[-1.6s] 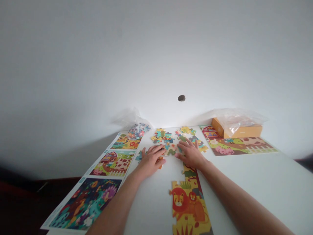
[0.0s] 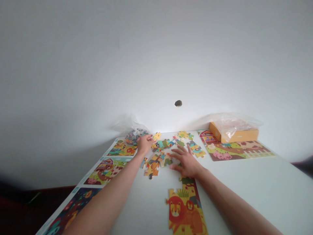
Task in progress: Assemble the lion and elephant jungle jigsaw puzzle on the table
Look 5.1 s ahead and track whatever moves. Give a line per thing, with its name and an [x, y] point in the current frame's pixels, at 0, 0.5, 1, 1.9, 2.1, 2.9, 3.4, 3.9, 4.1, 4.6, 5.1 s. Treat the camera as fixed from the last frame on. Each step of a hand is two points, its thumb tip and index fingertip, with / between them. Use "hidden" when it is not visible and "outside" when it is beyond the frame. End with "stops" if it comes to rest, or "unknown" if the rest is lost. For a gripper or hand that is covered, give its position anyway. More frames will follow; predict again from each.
yellow puzzle piece with grass tuft: [156, 137] [167, 159] [162, 174] [160, 196] stops
left hand: [153, 140]/[153, 137] [168, 167]/[169, 157] [163, 175]/[159, 168] [163, 191]/[161, 185] [164, 191]/[162, 185] [166, 206]/[166, 186] [167, 204]/[164, 187] [168, 202]/[162, 188] [169, 202]/[162, 188] [167, 202]/[162, 189] [168, 195]/[166, 191]
right hand: [170, 168]/[169, 156] [171, 158]/[172, 164] [178, 180]/[176, 151] unknown

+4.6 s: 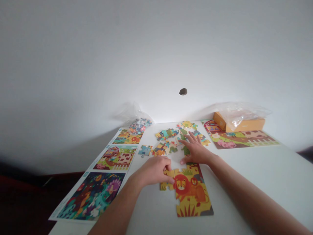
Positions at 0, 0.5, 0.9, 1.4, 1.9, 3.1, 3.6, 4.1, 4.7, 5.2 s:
blue puzzle piece with yellow patterned edge: [145, 151] [145, 151] [145, 151] [145, 151] hidden [148, 141] [148, 139] stops
left hand: [173, 184]/[168, 173] [174, 179]/[171, 175] [174, 176]/[172, 177] [163, 155]/[166, 150] [161, 153]/[162, 143] [162, 150]/[163, 143] [163, 149]/[165, 141] [166, 148]/[165, 142] [161, 147]/[163, 142] [163, 148]/[165, 144]

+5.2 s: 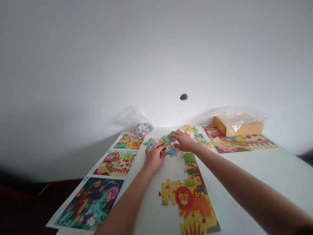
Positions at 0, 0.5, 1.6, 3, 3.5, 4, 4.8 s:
yellow puzzle piece with red pattern: hidden hidden hidden [171, 149] [169, 146] [174, 149] [172, 165]
left hand: [164, 152]/[167, 149] [163, 153]/[164, 145] [161, 153]/[162, 139] [168, 149]/[169, 148] [169, 152]/[167, 153] [169, 151]/[171, 154] [169, 155]/[170, 155]
right hand: [175, 146]/[169, 136] [176, 132]/[172, 132] unknown

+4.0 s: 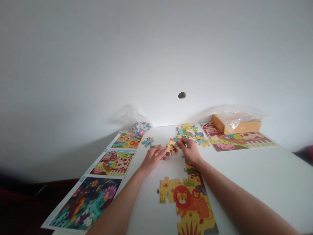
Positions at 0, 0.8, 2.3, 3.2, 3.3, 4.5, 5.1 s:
orange animal puzzle piece: hidden hidden [153, 145] [155, 152] [155, 152] [155, 153] [152, 148]
yellow puzzle piece with red pattern: [172, 147] [169, 163] [155, 162] [155, 164] [155, 164] [156, 162] hidden
blue puzzle piece with yellow patterned edge: [148, 142] [148, 142] [148, 142] [148, 140] [148, 140] [158, 144] [164, 145]
blue elephant puzzle piece: [170, 150] [170, 149] [170, 151] [174, 144] [174, 144] [172, 146] [164, 159]
left hand: [167, 149]/[169, 152] [167, 154]/[167, 153] [155, 149]/[151, 138] [146, 146]/[147, 141] [148, 147]/[148, 142] [160, 154]/[158, 142] [156, 153]/[162, 144]
right hand: [178, 141]/[180, 148] [173, 152]/[178, 158] [172, 157]/[170, 143] [177, 146]/[176, 141] [177, 146]/[176, 141] [176, 149]/[175, 142] [169, 156]/[170, 156]

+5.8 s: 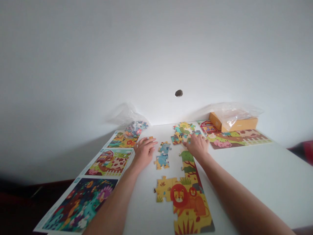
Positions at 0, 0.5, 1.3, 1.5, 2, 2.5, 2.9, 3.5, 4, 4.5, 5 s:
orange animal puzzle piece: [146, 141] [145, 142] [151, 137] stops
blue puzzle piece with yellow patterned edge: [165, 148] [165, 148] [165, 148] [165, 148] [163, 149] [157, 151] hidden hidden hidden hidden [156, 151]
blue elephant puzzle piece: [162, 161] [162, 161] [162, 161] [162, 161] [159, 161] [155, 164] [153, 165] stops
teal and green striped puzzle piece: hidden hidden hidden [179, 131] [185, 130] [173, 135] [164, 145] [166, 151] [168, 153] [171, 157] [173, 157]
green foliage puzzle piece: hidden hidden hidden [186, 132] [191, 128] [180, 133] [174, 138] stops
left hand: [154, 149]/[159, 144] [160, 158]/[165, 149] [153, 147]/[155, 145] [160, 157]/[164, 147] [155, 159]/[165, 147] [152, 160]/[161, 154] [161, 153]/[160, 139] [161, 156]/[165, 142] [163, 159]/[167, 145] [165, 163]/[170, 150] [154, 154]/[156, 147]
right hand: [185, 142]/[193, 139] [184, 141]/[192, 137] [184, 142]/[195, 138] [188, 138]/[192, 134] [191, 129]/[193, 129] [178, 136]/[181, 138] [169, 146]/[172, 146] [181, 137]/[182, 141] [189, 134]/[189, 138] [183, 141]/[183, 144] [174, 165]/[171, 153]

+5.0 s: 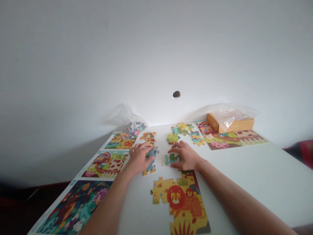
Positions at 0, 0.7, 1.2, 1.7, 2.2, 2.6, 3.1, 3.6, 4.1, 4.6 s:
blue puzzle piece with yellow patterned edge: [153, 152] [151, 153] [152, 153] [152, 153] [152, 152] [150, 146] [167, 143] [171, 147] [172, 151] [171, 154]
teal and green striped puzzle piece: [170, 159] [168, 153] [169, 152] [165, 156] [163, 159] [163, 158] [163, 159] [161, 158] [159, 158] [158, 160]
left hand: [152, 155]/[154, 149] [147, 149]/[148, 148] [147, 152]/[145, 152] [147, 153]/[151, 147] [147, 151]/[151, 146] [148, 146]/[148, 140] [163, 156]/[161, 149] [160, 162]/[163, 156] [160, 162]/[161, 153] [151, 154]/[151, 153]
right hand: [171, 166]/[168, 154] [170, 156]/[167, 151] [170, 157]/[167, 149] [169, 160]/[166, 150] [162, 165]/[163, 153] [162, 161]/[164, 151] [172, 142]/[172, 145] [174, 142]/[173, 144] [173, 144]/[171, 144] [173, 149]/[169, 145]

